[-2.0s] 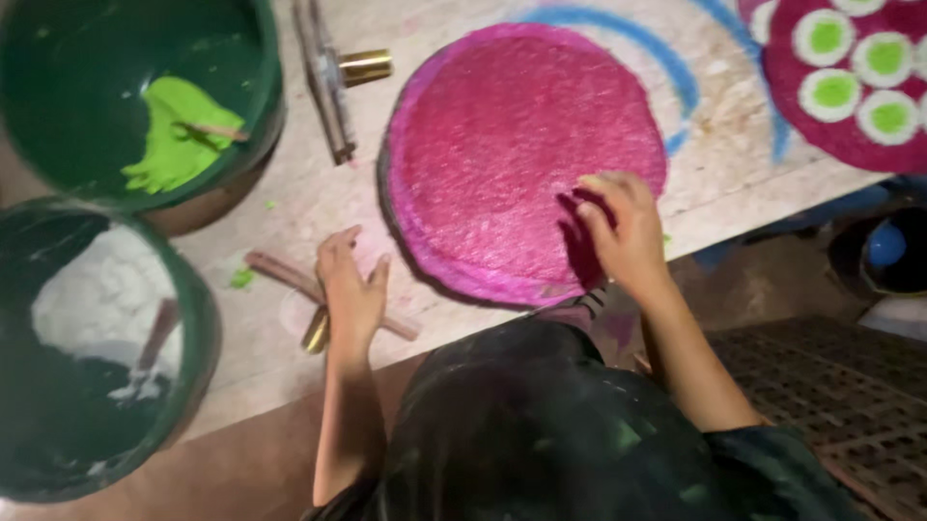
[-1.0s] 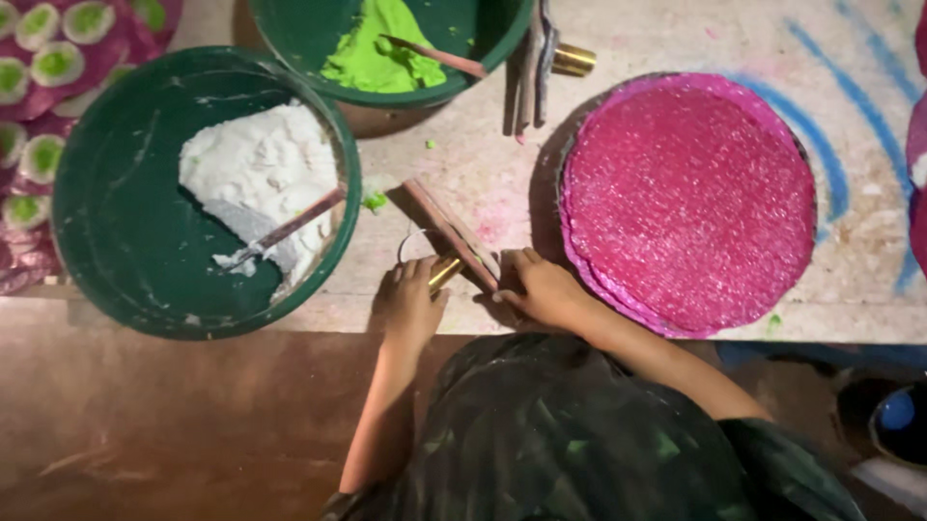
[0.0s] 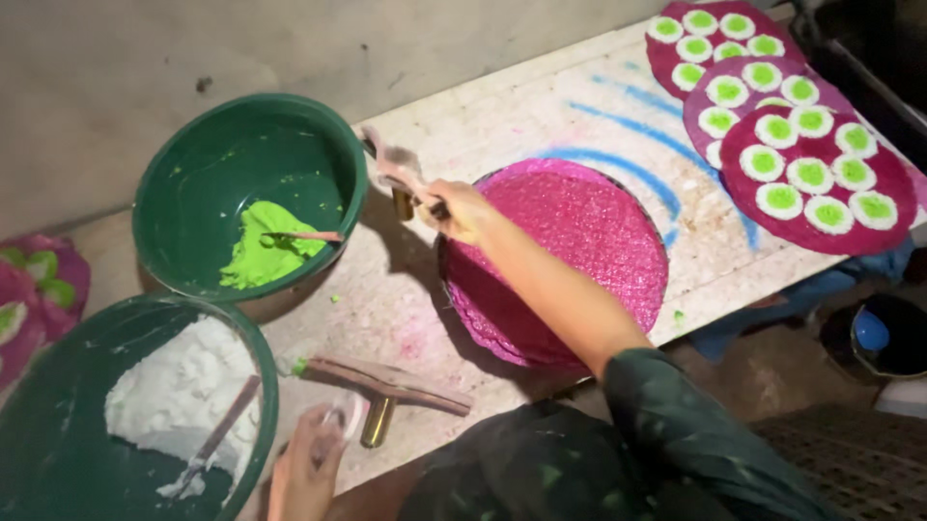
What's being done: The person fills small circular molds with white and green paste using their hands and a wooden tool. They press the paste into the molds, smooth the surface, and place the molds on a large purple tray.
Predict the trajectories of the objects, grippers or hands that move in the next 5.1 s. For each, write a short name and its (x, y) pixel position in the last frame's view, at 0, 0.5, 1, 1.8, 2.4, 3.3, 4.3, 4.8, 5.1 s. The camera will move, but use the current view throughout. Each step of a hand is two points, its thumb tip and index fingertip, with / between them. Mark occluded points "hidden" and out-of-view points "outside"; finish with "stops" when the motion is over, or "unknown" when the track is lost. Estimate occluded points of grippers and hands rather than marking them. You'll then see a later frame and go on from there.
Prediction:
wooden dough press with brass nozzle and white residue: (401, 177) (613, 218) (617, 441) (234, 398) (134, 402) (187, 382) (123, 449) (131, 447) (137, 438)
small white ring mold: (345, 417) (547, 289) (520, 281) stops
wooden spatula with white paste: (222, 431) (222, 431) (222, 431) (222, 431) (222, 431) hidden (235, 401) (235, 382) (235, 370)
left hand: (341, 440)/(328, 411) (564, 297)/(549, 242) (648, 429)/(654, 414) outside/(181, 485) (110, 427)/(67, 424) (160, 400)/(95, 380) (70, 469)/(12, 480) (69, 477)/outside (69, 473)/outside
right hand: (426, 184)/(420, 195) (674, 280)/(668, 236) (822, 456)/(752, 395) (229, 309)/(197, 311) (77, 360)/(46, 343) (91, 448)/(39, 450) (231, 395)/(200, 383) (156, 365)/(186, 347) (217, 353)/(203, 365)

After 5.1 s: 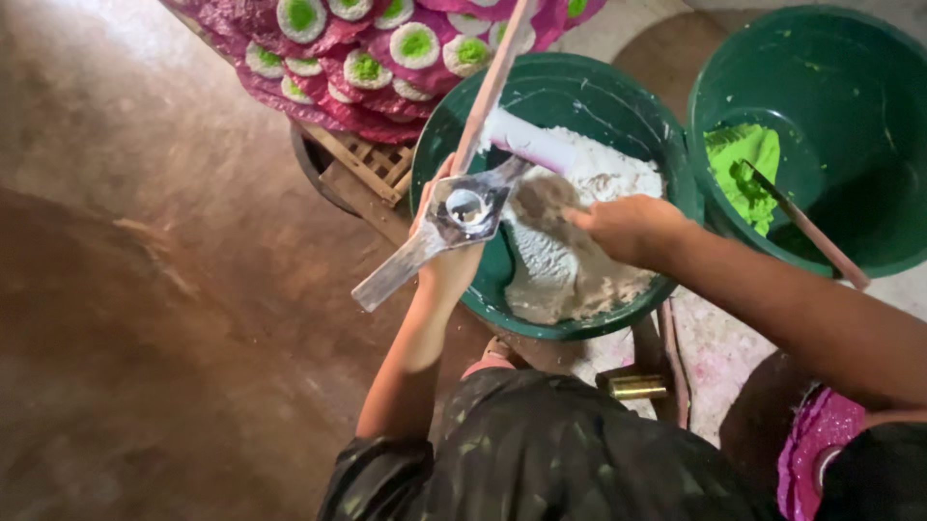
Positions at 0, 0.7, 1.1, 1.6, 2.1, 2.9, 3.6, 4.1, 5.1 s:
wooden dough press with brass nozzle and white residue: (469, 191) (487, 184) (562, 204) (526, 191) (562, 221) (509, 188) (509, 194) (481, 159) (466, 101)
wooden spatula with white paste: (611, 259) (661, 256) (687, 213) (704, 241) (739, 253) (690, 232) (663, 221) (654, 201) (593, 256)
left hand: (495, 204)/(465, 168) (505, 200)/(485, 163) (571, 223)/(580, 182) (554, 223)/(553, 198) (576, 248)/(591, 210) (524, 208)/(524, 166) (523, 203)/(518, 153) (506, 172)/(485, 138) (487, 166)/(487, 121)
right hand: (604, 227)/(572, 213) (714, 278)/(673, 249) (719, 237)/(693, 215) (749, 273)/(717, 241) (642, 258)/(639, 243) (747, 263)/(701, 226) (741, 261)/(711, 239) (690, 243)/(659, 191) (621, 276)/(612, 240)

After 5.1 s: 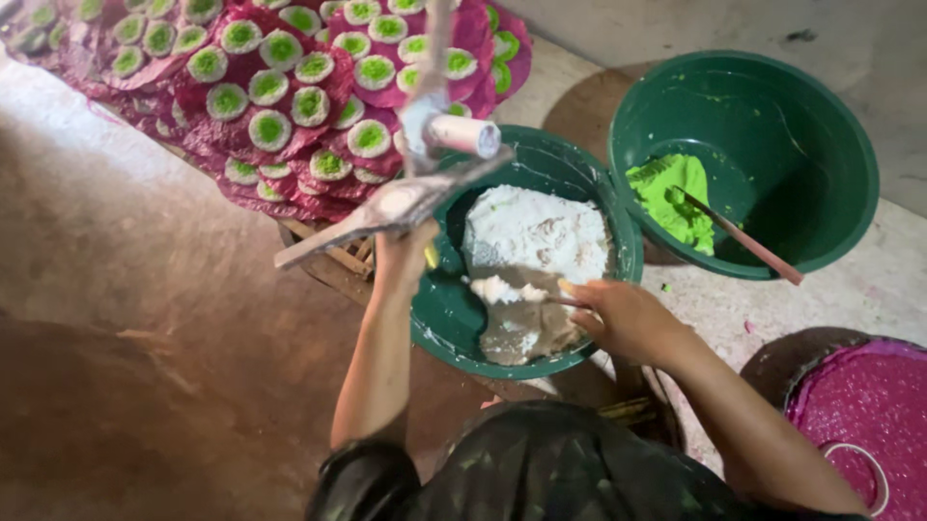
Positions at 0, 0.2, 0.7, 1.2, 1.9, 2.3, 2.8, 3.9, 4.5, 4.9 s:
wooden dough press with brass nozzle and white residue: (410, 181) (561, 242) (583, 327) (609, 328) outside outside outside (894, 452) outside outside
small white ring mold: (852, 479) (852, 479) (852, 479) (852, 479) (825, 481) (827, 445) (870, 465) (870, 465) (858, 459) (847, 448)
wooden spatula with white paste: (547, 297) (578, 309) stops
left hand: (438, 231)/(431, 194) (537, 326)/(568, 294) (560, 346)/(575, 301) (595, 306)/(605, 293) (797, 454)/(787, 423) (820, 418)/(809, 398) (895, 380)/outside (829, 331)/(844, 346) (846, 445)/(849, 398) (800, 478)/(843, 405)
right hand: (570, 310)/(556, 278) (588, 246)/(626, 167) (657, 371)/(655, 341) (648, 441)/(621, 386) outside outside outside outside outside outside

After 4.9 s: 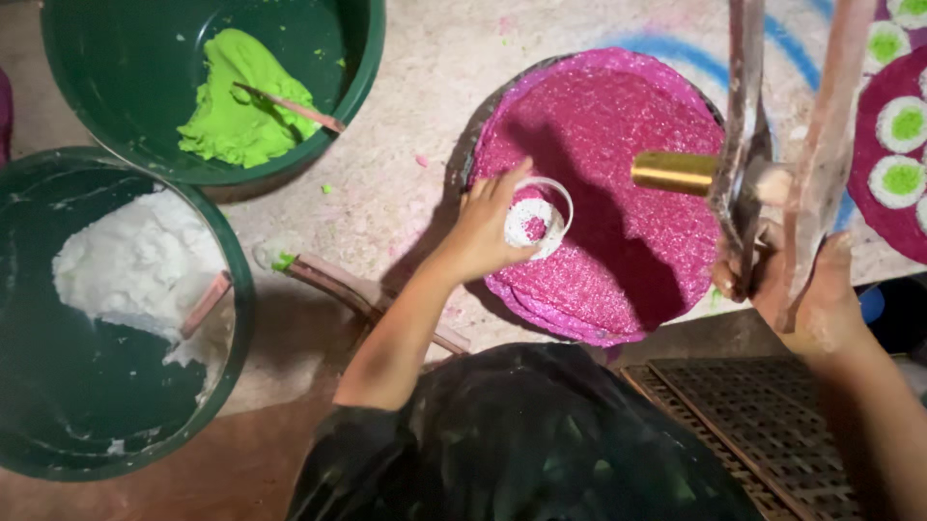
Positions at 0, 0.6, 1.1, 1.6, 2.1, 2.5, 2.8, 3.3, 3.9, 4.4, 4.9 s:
wooden dough press with brass nozzle and white residue: (765, 181) (614, 180) (560, 146) (567, 127) (614, 145) (781, 176) (814, 216) (651, 409) outside (182, 443) outside
small white ring mold: (539, 208) (537, 169) (537, 169) (537, 169) (537, 169) (538, 161) (567, 113) (566, 83) stops
wooden spatula with white paste: (204, 307) (204, 307) (204, 307) (204, 307) (204, 307) (204, 307) (204, 307) (204, 307) (204, 307) (204, 307) (202, 253)
left hand: (537, 253)/(528, 157) (465, 82)/(565, 51) (426, 62)/(459, 84) (438, 39)/(468, 66) (484, 78)/(529, 71) (559, 193)/(531, 118) (580, 146)/(557, 57) (648, 453)/(718, 407) outside (235, 466)/(273, 419) outside
right hand: (865, 227)/(729, 213) (684, 210)/(650, 259) (609, 157)/(631, 221) (609, 141)/(622, 172) (686, 154)/(694, 208) (836, 233)/(743, 227) (844, 290)/(753, 263) (730, 493)/(789, 414) outside (222, 367)/(119, 389) (177, 295)/(153, 289)

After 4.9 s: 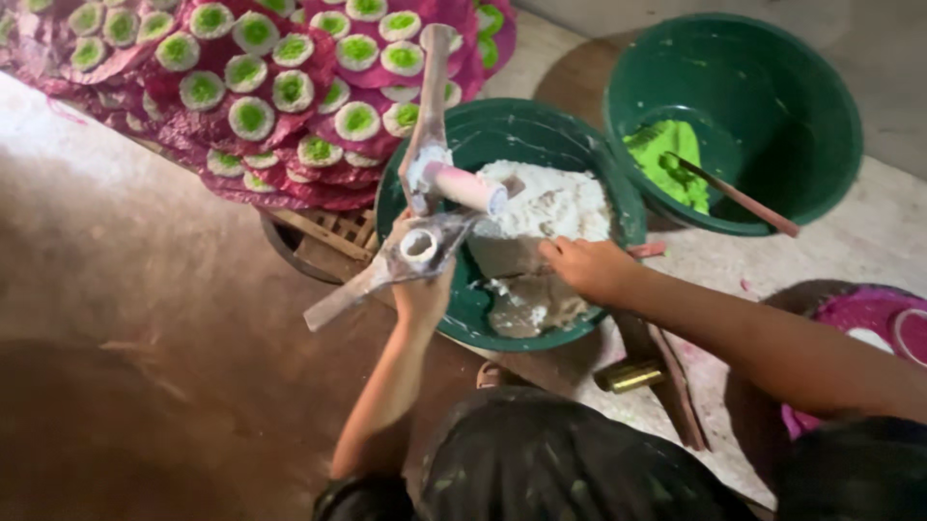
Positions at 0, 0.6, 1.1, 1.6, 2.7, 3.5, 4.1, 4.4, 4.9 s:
wooden dough press with brass nozzle and white residue: (424, 224) (420, 223) (422, 229) (493, 244) (478, 236) (472, 225) (449, 184) (461, 180) (414, 129)
wooden spatula with white paste: (608, 256) (563, 283) (575, 329) (640, 232) (617, 230) (596, 228) (529, 238) (562, 231) (538, 285)
left hand: (451, 239)/(446, 226) (453, 241)/(438, 225) (453, 235)/(435, 223) (526, 265)/(515, 227) (502, 255)/(495, 218) (486, 232)/(480, 189) (469, 192)/(448, 155) (486, 206)/(453, 150) (439, 183)/(430, 143)
right hand: (565, 265)/(553, 250) (597, 289)/(563, 283) (615, 339)/(580, 331) (670, 244)/(648, 232) (699, 245)/(654, 230) (644, 235)/(614, 225) (541, 257)/(525, 223) (574, 246)/(562, 235) (575, 303)/(555, 272)

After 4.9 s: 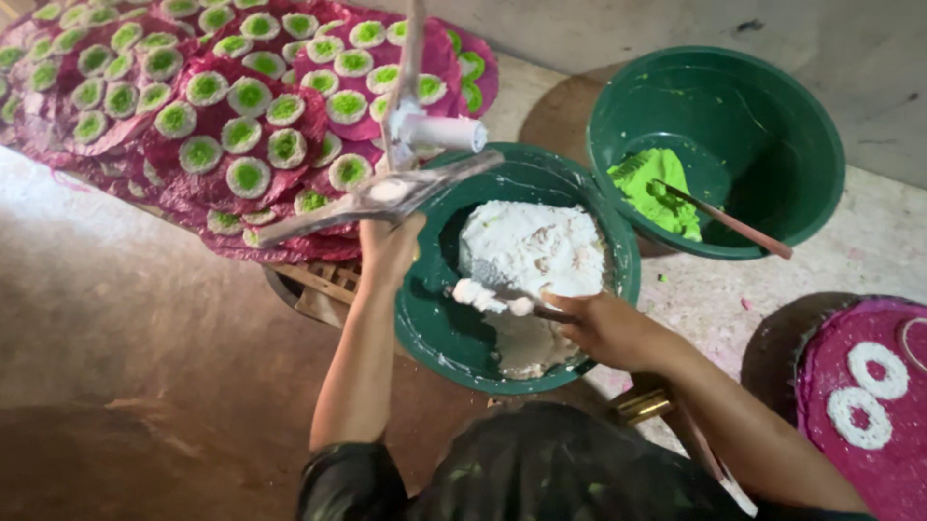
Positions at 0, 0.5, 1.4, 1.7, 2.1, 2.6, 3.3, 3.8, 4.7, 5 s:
wooden dough press with brass nozzle and white residue: (395, 174) (629, 328) outside outside outside outside outside (924, 424) (913, 422) outside
small white ring mold: (918, 343) (918, 343) (918, 343) (918, 343) (918, 343) (814, 416) (853, 433) stops
wooden spatula with white paste: (536, 307) (461, 306) stops
round tray lined with pink sheets: (876, 405) (876, 405) outside (850, 447) (920, 458) outside stops
left hand: (424, 221)/(412, 185) (591, 358)/(594, 315) (892, 363)/(902, 331) (773, 320)/(779, 318) (753, 446)/(728, 399) (798, 450)/(828, 377) (914, 354)/outside (807, 301)/(836, 309) (824, 303)/(852, 320) (886, 386)/(873, 365)
right hand: (566, 322)/(544, 295) (734, 306)/(735, 210) outside outside outside outside outside outside outside outside

